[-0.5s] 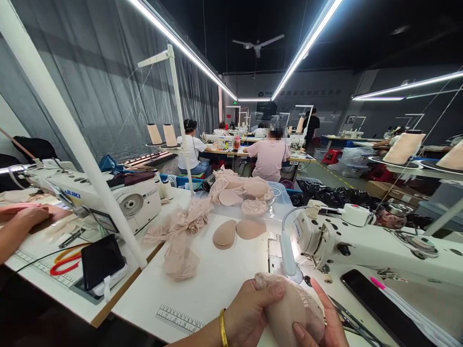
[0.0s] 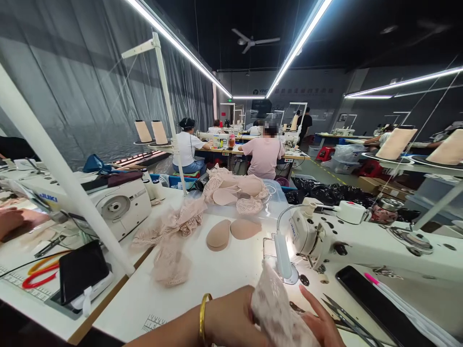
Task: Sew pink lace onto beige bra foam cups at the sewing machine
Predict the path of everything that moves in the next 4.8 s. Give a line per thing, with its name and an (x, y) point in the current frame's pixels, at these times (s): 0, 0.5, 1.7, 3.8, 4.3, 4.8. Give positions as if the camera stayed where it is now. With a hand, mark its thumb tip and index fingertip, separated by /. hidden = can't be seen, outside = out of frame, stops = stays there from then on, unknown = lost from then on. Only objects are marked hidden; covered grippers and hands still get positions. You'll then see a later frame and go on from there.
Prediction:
beige foam cup with pink lace: (281, 310) (296, 317) (307, 310) (299, 290) (297, 287) (286, 282)
left hand: outside (290, 322)/(277, 320) (302, 336)/(295, 316) (272, 281)/(273, 281) (269, 281)/(275, 282) (290, 313)/(279, 284)

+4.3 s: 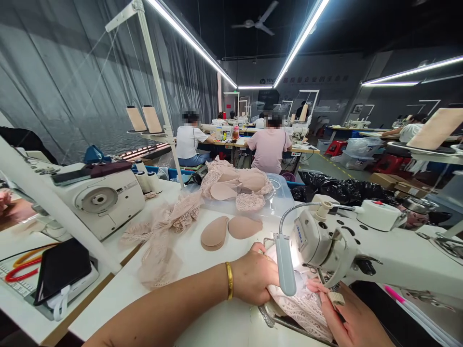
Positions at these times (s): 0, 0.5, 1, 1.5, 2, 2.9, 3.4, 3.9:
beige foam cup with pink lace: (300, 301) (287, 292) (290, 289) (299, 299) (296, 298) (294, 294) stops
left hand: (267, 290)/(273, 292) (290, 332)/(278, 294) (262, 324)/(283, 301) (260, 291)/(280, 302) (265, 281)/(273, 290) (267, 280)/(272, 286) stops
right hand: (323, 295)/(314, 294) (304, 300)/(289, 287) (317, 305)/(303, 295) (318, 302)/(305, 301) (308, 302)/(295, 287) (316, 296)/(310, 287) (317, 293)/(309, 287) (316, 295)/(311, 284)

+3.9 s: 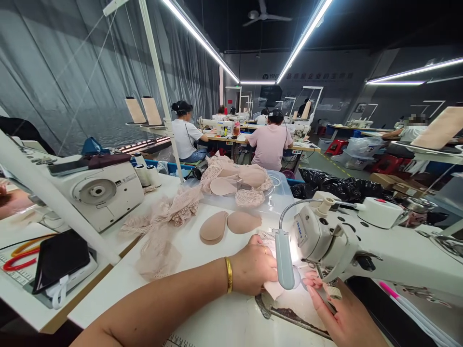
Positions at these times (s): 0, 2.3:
beige foam cup with pink lace: (291, 287) (266, 239)
left hand: (263, 278)/(268, 279) (272, 265)/(267, 270)

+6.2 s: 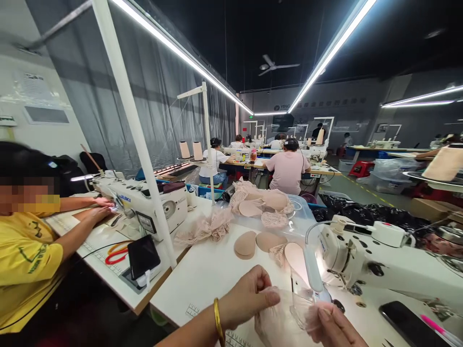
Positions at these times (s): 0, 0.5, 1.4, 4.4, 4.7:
beige teardrop foam cup: (245, 244) (247, 246) (265, 271) stops
bundle of pink lace pieces: hidden hidden outside (278, 204) (278, 204)
left hand: (282, 295)/(271, 286) (251, 250)/(248, 245) outside (261, 257)/(260, 257) (284, 311)/(286, 298)

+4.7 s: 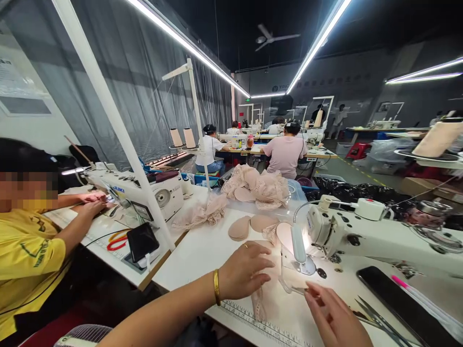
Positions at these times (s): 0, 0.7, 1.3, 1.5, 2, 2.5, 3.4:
sheer pink lace piece: (273, 294) (273, 288) (280, 301) (297, 318) (325, 332) (279, 260) (268, 245)
beige teardrop foam cup: (239, 227) (242, 226) (281, 282) (270, 334) (294, 340) (268, 238) hidden
left hand: (271, 281)/(273, 271) (240, 221)/(244, 223) (283, 277)/(285, 263) outside/(324, 328) (300, 317)/(287, 296) (277, 273)/(273, 273) (296, 282)/(285, 277)

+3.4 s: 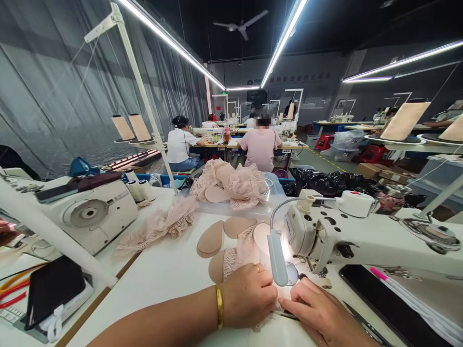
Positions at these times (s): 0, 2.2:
sheer pink lace piece: (242, 260) (246, 249)
right hand: (299, 308)/(281, 302) (300, 291)/(281, 275)

